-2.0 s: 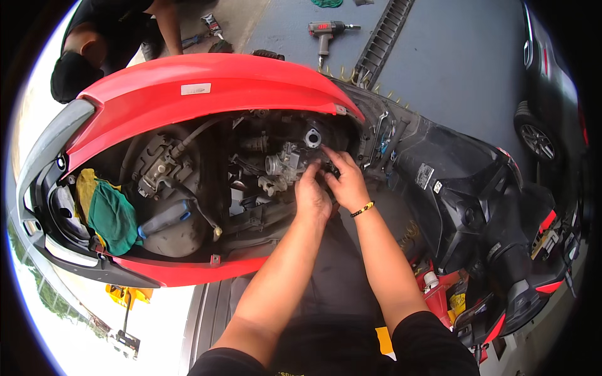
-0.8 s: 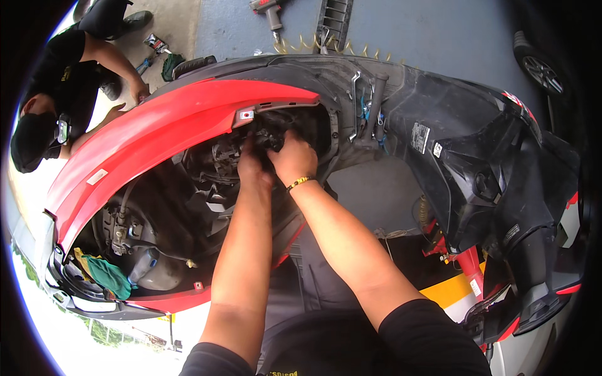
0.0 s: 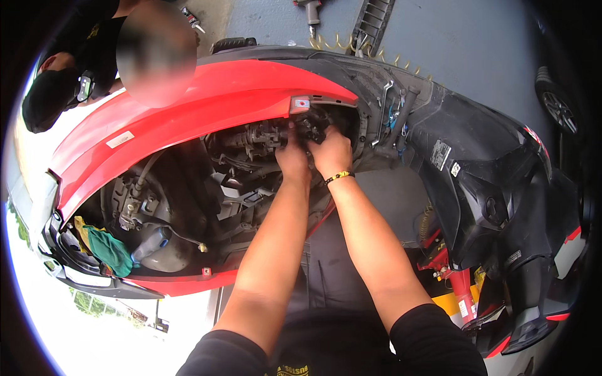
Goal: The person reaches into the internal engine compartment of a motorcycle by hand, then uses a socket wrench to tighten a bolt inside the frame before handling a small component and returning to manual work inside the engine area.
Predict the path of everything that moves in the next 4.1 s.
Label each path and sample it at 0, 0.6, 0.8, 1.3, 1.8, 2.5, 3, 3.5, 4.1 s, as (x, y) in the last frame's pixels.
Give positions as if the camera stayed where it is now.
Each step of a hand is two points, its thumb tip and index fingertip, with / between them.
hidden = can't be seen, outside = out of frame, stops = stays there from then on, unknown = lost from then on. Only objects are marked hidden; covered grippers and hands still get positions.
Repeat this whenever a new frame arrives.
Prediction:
right hand: (310, 142)/(325, 134) (311, 140)/(327, 131) (308, 140)/(323, 130) (308, 139)/(322, 125) (303, 123)/(301, 117) (306, 115)/(308, 108) stops

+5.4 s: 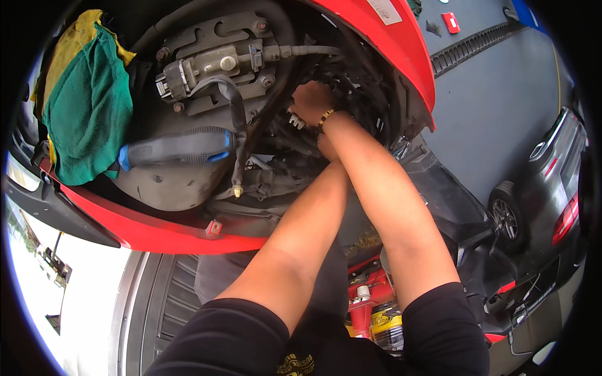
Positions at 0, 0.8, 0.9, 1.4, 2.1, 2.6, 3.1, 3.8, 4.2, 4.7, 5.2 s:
metal throttle body with intake manifold: (303, 117) (320, 112) (321, 114) (313, 112) (313, 111) (314, 112) (314, 112) (312, 109) (312, 113) (310, 111) (305, 112)
left hand: (349, 116)/(340, 126) (339, 116)/(329, 121) (340, 118)/(329, 121) (333, 115)/(328, 119) (335, 117)/(326, 118) (339, 135)/(326, 134) (336, 133)/(328, 130) (336, 131)/(328, 127) (336, 132)/(328, 128) (331, 131)/(325, 125) (330, 128)/(324, 125)
right hand: (292, 110)/(300, 102) (375, 131)/(372, 121) (372, 128)/(370, 120) (348, 119)/(347, 115) (347, 118)/(348, 113) (344, 116)/(346, 113) (344, 118)/(348, 113) (343, 115)/(345, 108) (344, 116)/(348, 110) (340, 114)/(345, 110) (347, 110)/(341, 105)

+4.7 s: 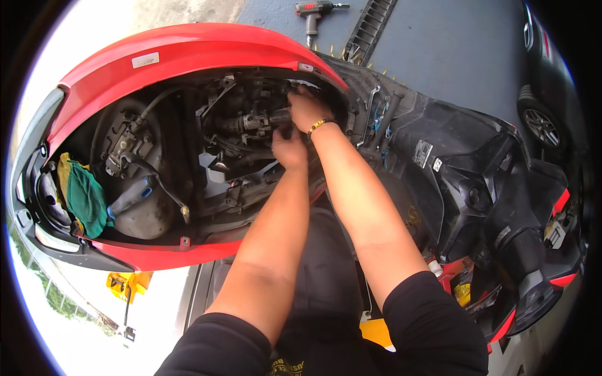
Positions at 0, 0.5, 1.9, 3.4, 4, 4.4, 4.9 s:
metal throttle body with intake manifold: (264, 120) (258, 124) (260, 118) (248, 125) (251, 121) (275, 113) (277, 117)
left hand: (294, 127)/(288, 124) (289, 125)/(283, 125) (257, 127)/(251, 118) (223, 128)/(228, 116) (223, 121)/(219, 108) (284, 120)/(284, 110) (285, 110)/(282, 104)
right hand: (289, 108)/(292, 102) (290, 101)/(286, 99) (296, 111)/(294, 100) (273, 120)/(268, 116) (284, 130)/(285, 121) (354, 161)/(355, 160) (385, 166)/(387, 165)

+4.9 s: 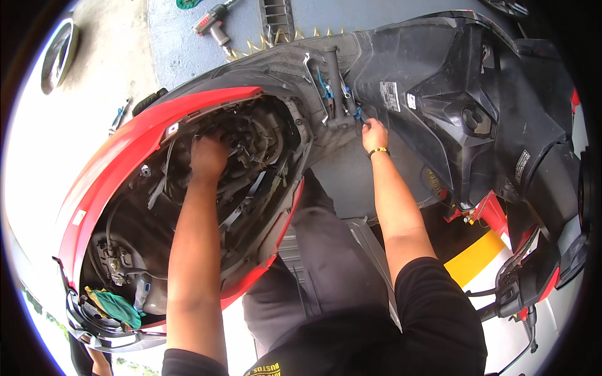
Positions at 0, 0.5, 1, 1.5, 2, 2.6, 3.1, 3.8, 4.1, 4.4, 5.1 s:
metal throttle body with intake manifold: (227, 148) (214, 159) stops
ratchet wrench with blue handle: (352, 102) (352, 102) (352, 107) (362, 110) (337, 136) (325, 133) (331, 144) (295, 197) (277, 207) (276, 212) (269, 312)
chrome extension bar with socket: hidden hidden hidden hidden (354, 112) (337, 107) (360, 115) (320, 151) (311, 159) (307, 167) (274, 210)
left hand: (228, 137)/(223, 133) (331, 142)/(329, 136) (335, 106)/(343, 100) (330, 110)/(339, 98) (337, 126)/(340, 129) (328, 127)/(329, 128) (322, 123)/(336, 131) (269, 156)/(299, 163) (277, 169)/(300, 179) (281, 179)/(305, 181) (251, 189)/(288, 173)
right hand: (365, 124)/(367, 122) (362, 118)/(361, 108) (356, 120)/(357, 107) (362, 130)/(366, 124) (358, 114)/(359, 118) (338, 113)/(344, 111) (362, 120)/(367, 116) (302, 170)/(324, 146) (286, 196)/(324, 157) (286, 207)/(317, 164) (304, 242)/(296, 223)

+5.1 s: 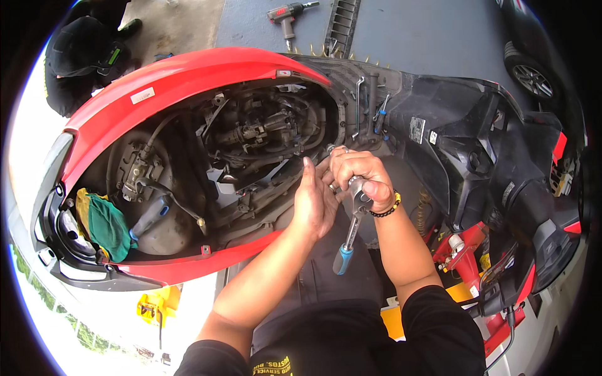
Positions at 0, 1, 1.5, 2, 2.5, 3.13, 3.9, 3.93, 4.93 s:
ratchet wrench with blue handle: (353, 226) (337, 219) (345, 217) (341, 195) (322, 181) (321, 173) (355, 129) stops
chrome extension bar with socket: (343, 166) (316, 165) (314, 168) (298, 167) (281, 154) (284, 145) (288, 134) (285, 134) (278, 148)
left hand: (309, 155)/(341, 154) (311, 141)/(322, 147) (312, 147)/(320, 155) (296, 151)/(307, 155) (285, 139)/(291, 145) (277, 147)/(274, 144) (286, 149)/(285, 138) (283, 148)/(282, 136) (281, 152)/(276, 138)
right hand: (368, 192)/(350, 186) (336, 207)/(325, 215) (321, 221)/(321, 225) (303, 211)/(317, 194) (278, 168)/(291, 166) (265, 169)/(275, 166) (348, 113)/(353, 110) (346, 112)/(351, 108) (283, 129)/(275, 134)

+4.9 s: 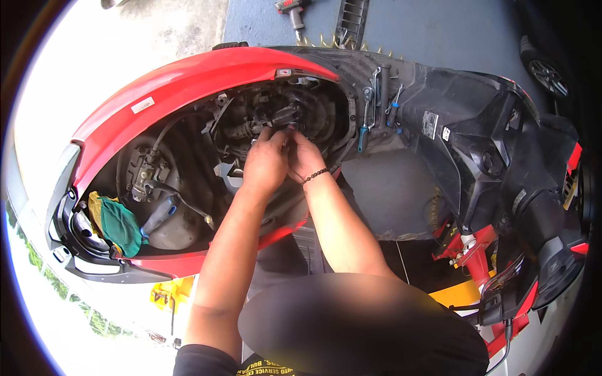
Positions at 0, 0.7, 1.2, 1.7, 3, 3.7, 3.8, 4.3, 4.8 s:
chrome extension bar with socket: (286, 143) (285, 144) (283, 138) (282, 140) (290, 121) (288, 123) (289, 123) (283, 127) (286, 122)
left hand: (288, 147)/(283, 133) (288, 147)/(279, 139) (286, 145)/(278, 139) (286, 149)/(278, 142) (294, 132)/(281, 127) (284, 135)/(279, 125) (283, 136)/(279, 124) (288, 128)/(274, 117) (287, 132)/(277, 124)
right hand: (292, 124)/(284, 129) (292, 124)/(277, 129) (284, 125)/(275, 129) (287, 126)/(280, 132) (290, 114)/(282, 120) (290, 131)/(290, 122) (293, 129)/(292, 121) (289, 126)/(290, 116) (287, 124)/(288, 117)

